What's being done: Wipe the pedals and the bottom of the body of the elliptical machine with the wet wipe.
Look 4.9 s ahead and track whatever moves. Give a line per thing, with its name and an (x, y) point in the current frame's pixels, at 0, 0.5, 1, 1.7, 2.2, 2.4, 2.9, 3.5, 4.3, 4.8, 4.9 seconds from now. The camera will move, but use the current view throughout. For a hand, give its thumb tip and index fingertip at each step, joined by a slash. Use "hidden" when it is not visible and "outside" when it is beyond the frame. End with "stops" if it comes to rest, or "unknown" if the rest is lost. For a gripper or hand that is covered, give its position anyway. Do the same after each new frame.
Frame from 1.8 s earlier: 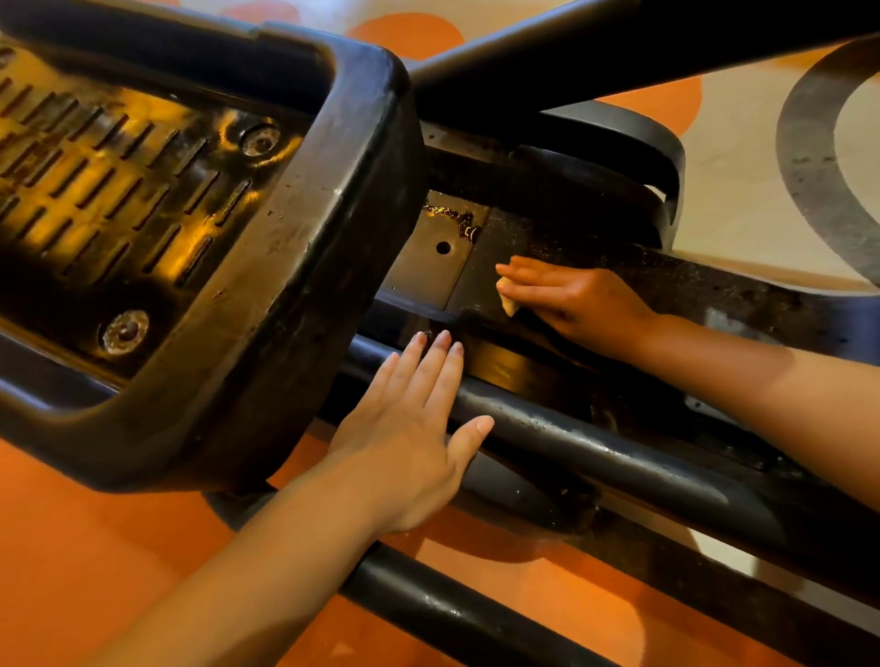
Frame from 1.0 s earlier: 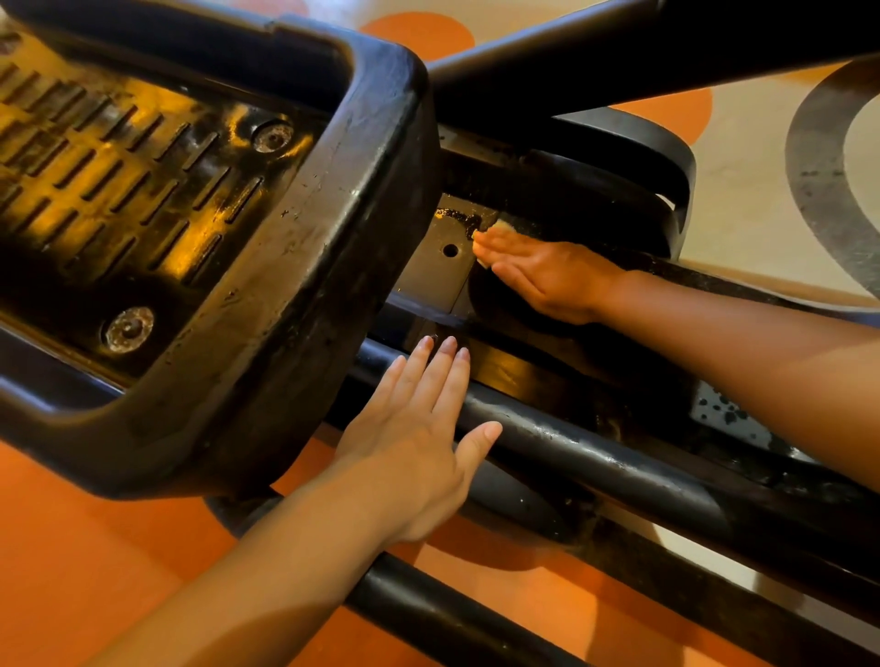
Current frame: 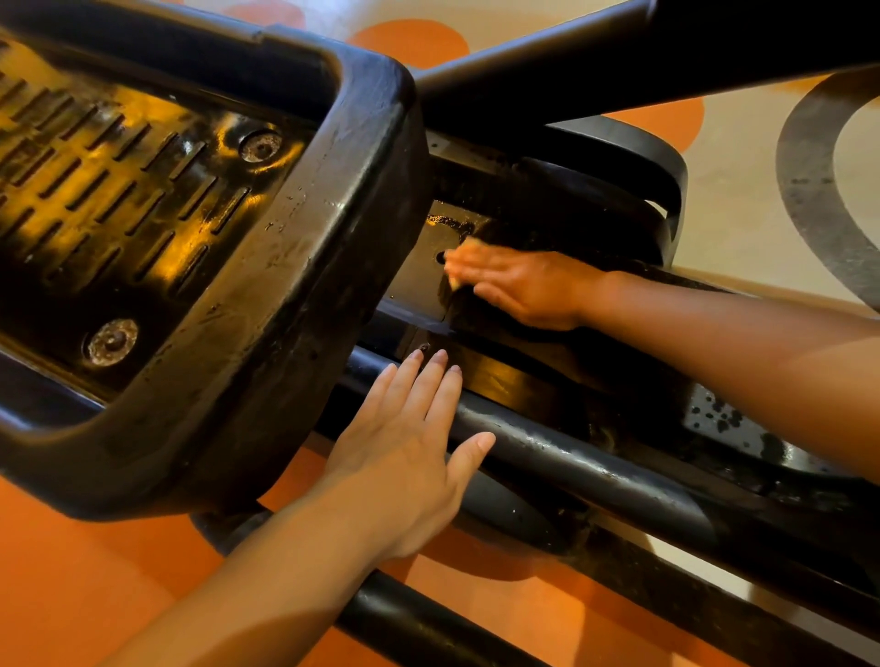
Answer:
white wet wipe: (461, 261) (445, 273) (466, 209) (410, 270) (455, 286) (509, 239) (518, 284) (541, 308) (551, 255) (582, 315) (616, 269)
right hand: (478, 283)/(448, 259) (462, 320)/(427, 301) (457, 257)/(443, 217) (432, 283)/(406, 257) (477, 329)/(443, 302) (515, 275)/(506, 230) (544, 316)/(517, 276) (569, 346)/(532, 311) (559, 292)/(547, 253) (617, 354)/(578, 313) (625, 312)/(609, 267)

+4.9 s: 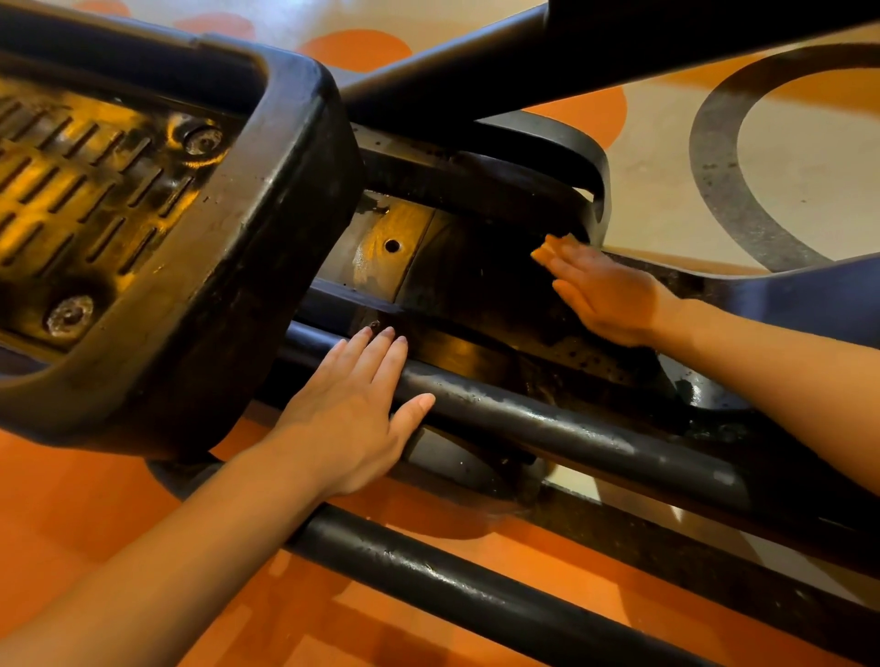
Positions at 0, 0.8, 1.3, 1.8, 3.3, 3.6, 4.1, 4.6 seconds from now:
white wet wipe: (547, 248) (571, 248) (556, 294) (629, 304) (605, 305) (650, 302) (642, 315) (652, 331)
left hand: (436, 383)/(409, 317) (433, 396)/(410, 319) (431, 393)/(409, 318) (432, 391)/(409, 319) (451, 399)/(438, 320) (515, 380)/(527, 333) (500, 413)/(500, 362) (502, 413)/(494, 365)
right hand: (556, 284)/(542, 247) (571, 287)/(570, 246) (584, 328)/(561, 287) (608, 370)/(585, 309) (614, 321)/(601, 282) (622, 355)/(613, 294) (628, 373)/(603, 324) (627, 350)/(628, 296)

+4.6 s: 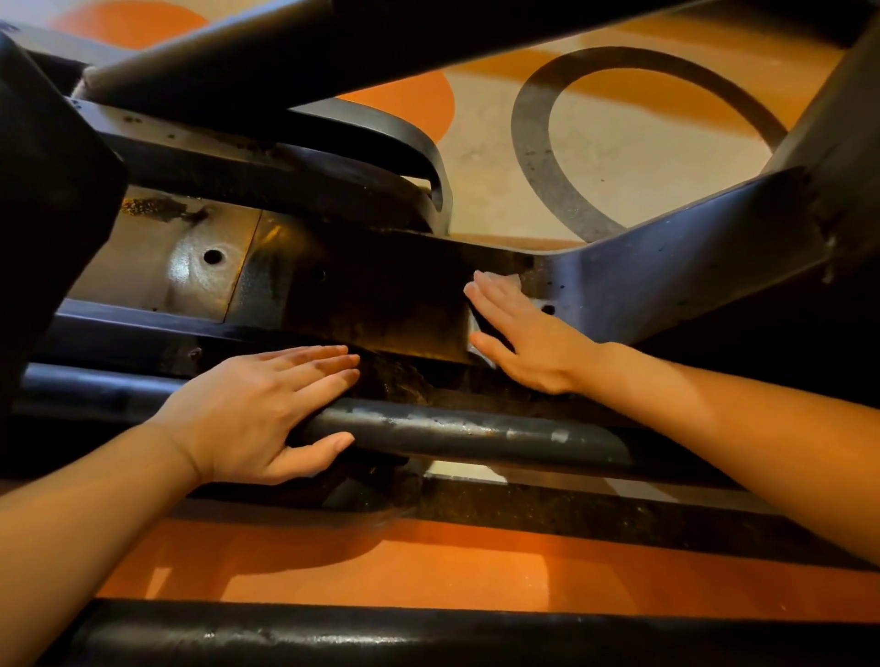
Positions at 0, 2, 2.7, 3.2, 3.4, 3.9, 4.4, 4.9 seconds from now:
white wet wipe: (495, 311) (414, 377) (407, 336) (455, 311) (506, 287) (535, 277) (523, 247) (660, 201)
right hand: (476, 333)/(471, 281) (454, 413)/(407, 388) (441, 351)/(415, 323) (472, 369)/(447, 315) (490, 354)/(497, 291) (497, 342)/(529, 277) (476, 296)/(514, 243) (588, 290)/(652, 204)

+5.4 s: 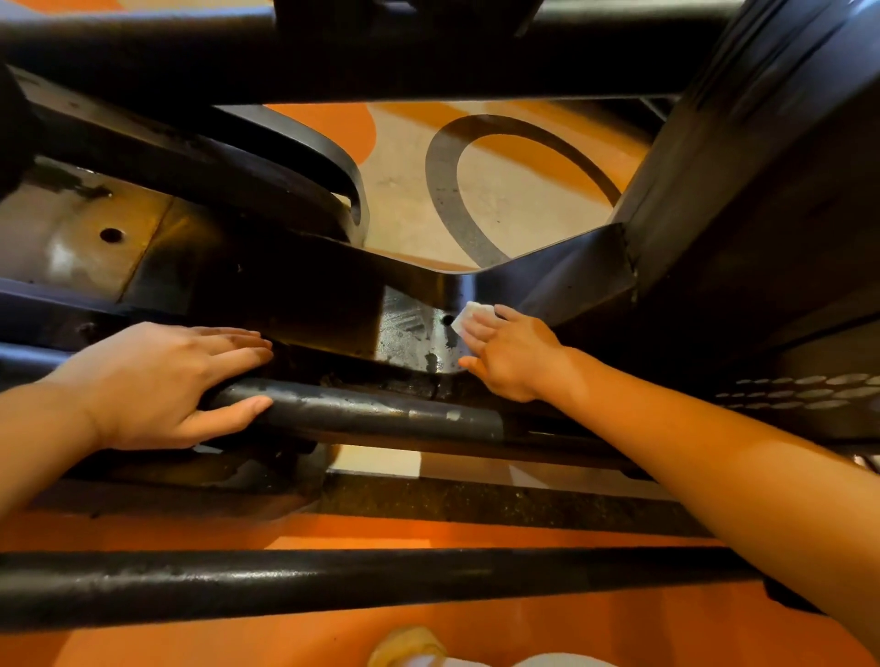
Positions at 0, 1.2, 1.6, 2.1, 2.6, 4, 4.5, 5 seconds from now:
white wet wipe: (473, 319) (418, 339) (432, 373) (377, 370) (468, 371) (610, 266) (620, 252) (644, 296)
left hand: (262, 394)/(266, 351) (258, 392)/(267, 349) (260, 395)/(268, 351) (262, 396)/(264, 353) (261, 395)/(265, 353) (262, 395)/(279, 373) (317, 402)/(331, 368) (312, 407)/(336, 366)
right hand: (456, 354)/(456, 317) (442, 383)/(412, 344) (485, 391)/(429, 390) (445, 372)/(389, 388) (511, 395)/(473, 392) (538, 343)/(605, 262) (598, 302)/(592, 270) (661, 357)/(642, 298)

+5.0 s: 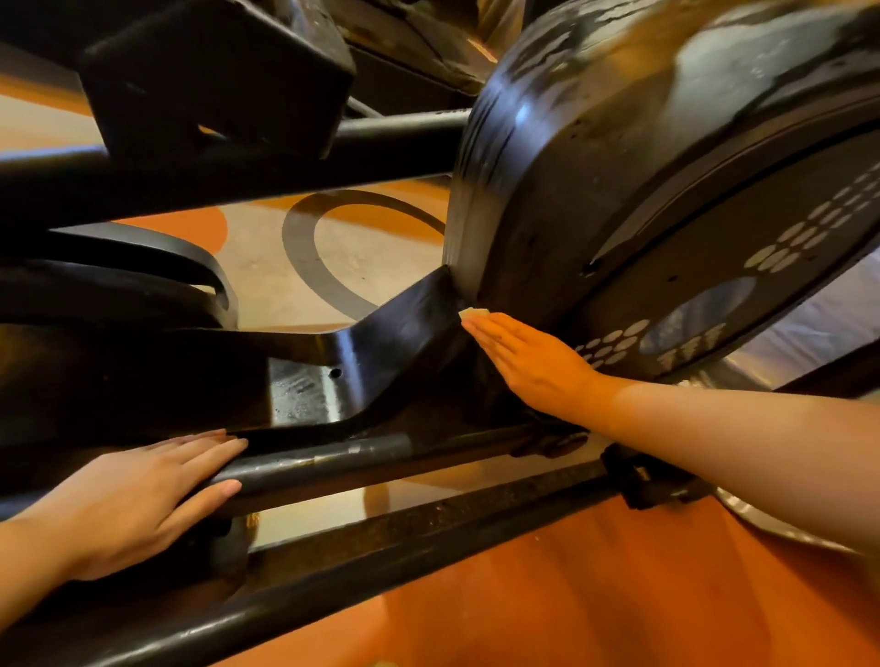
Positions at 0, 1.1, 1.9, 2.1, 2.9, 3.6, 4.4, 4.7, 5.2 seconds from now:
white wet wipe: (473, 314) (551, 192) (603, 108) (495, 227) (531, 216) (483, 211) (444, 208) (442, 237) hidden
left hand: (217, 485)/(235, 442) (215, 500)/(254, 439) (229, 533)/(281, 470) (228, 521)/(278, 470) (249, 512)/(275, 507) (302, 446)/(310, 442) (295, 459)/(318, 439) (264, 470)/(325, 417) (266, 477)/(328, 419)
right hand: (498, 355)/(471, 315) (542, 282)/(542, 198) (542, 221)/(579, 119) (502, 309)/(493, 234) (543, 290)/(526, 225) (480, 265)/(468, 207) (430, 285)/(430, 212) (448, 307)/(450, 266) (435, 203)/(440, 122)

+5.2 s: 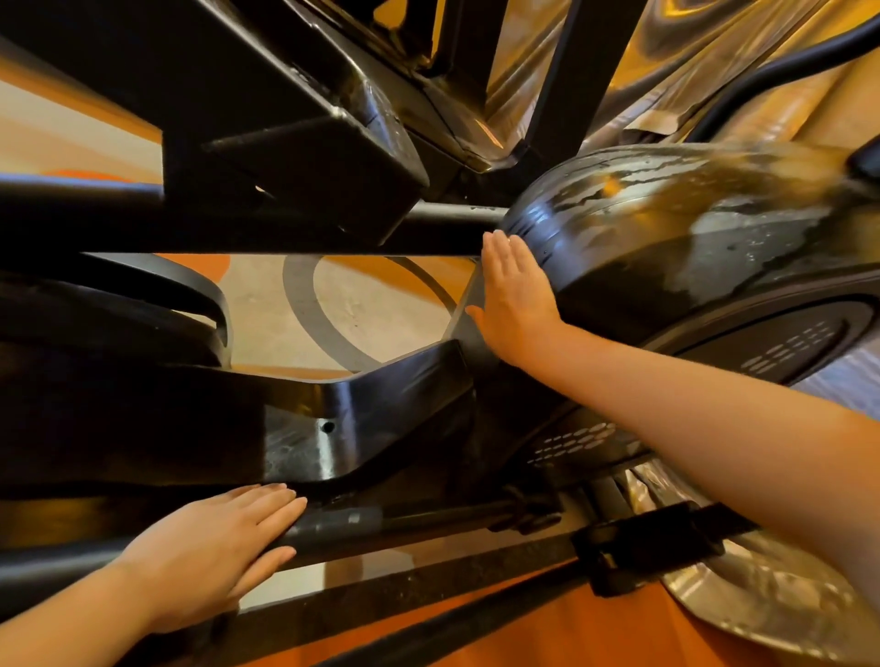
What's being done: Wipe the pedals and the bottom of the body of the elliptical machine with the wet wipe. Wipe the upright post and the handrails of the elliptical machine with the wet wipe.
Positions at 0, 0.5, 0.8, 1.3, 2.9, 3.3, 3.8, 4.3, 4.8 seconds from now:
left hand: (289, 555)/(333, 485) (287, 563)/(330, 481) (286, 569)/(336, 488) (288, 556)/(342, 510) (400, 518)/(389, 494) (513, 578)/(494, 535) (636, 661)/(626, 616) outside/(720, 666) outside/(816, 650)
right hand: (467, 293)/(484, 226) (479, 370)/(484, 310) (493, 256)/(522, 197) (478, 341)/(481, 274) (577, 370)/(552, 350) (634, 531)/(610, 515) (723, 660)/(711, 646) outside outside

